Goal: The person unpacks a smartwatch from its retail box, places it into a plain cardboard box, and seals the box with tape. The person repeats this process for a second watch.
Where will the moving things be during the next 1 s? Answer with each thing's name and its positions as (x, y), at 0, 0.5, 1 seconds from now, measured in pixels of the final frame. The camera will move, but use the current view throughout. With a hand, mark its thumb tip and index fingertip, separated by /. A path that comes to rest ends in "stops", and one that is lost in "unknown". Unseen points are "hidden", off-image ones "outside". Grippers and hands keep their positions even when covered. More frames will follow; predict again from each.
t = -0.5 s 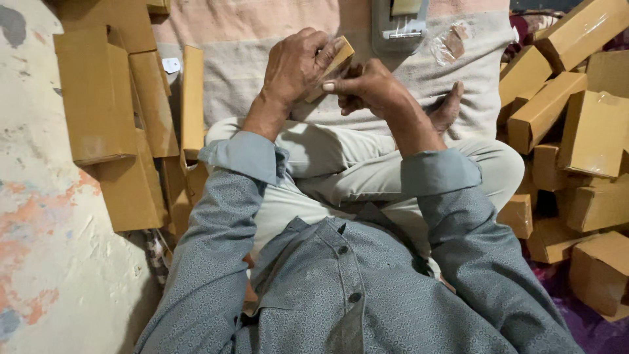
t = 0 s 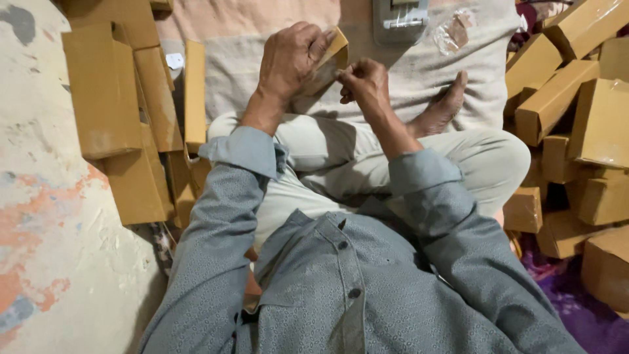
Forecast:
small plain brown cardboard box: (322, 62) (322, 55) (311, 55)
left hand: (332, 33)/(319, 44) (316, 19)/(308, 33) (315, 49)/(284, 3)
right hand: (341, 68)/(346, 75) (328, 60)/(311, 73) (342, 105)/(340, 113)

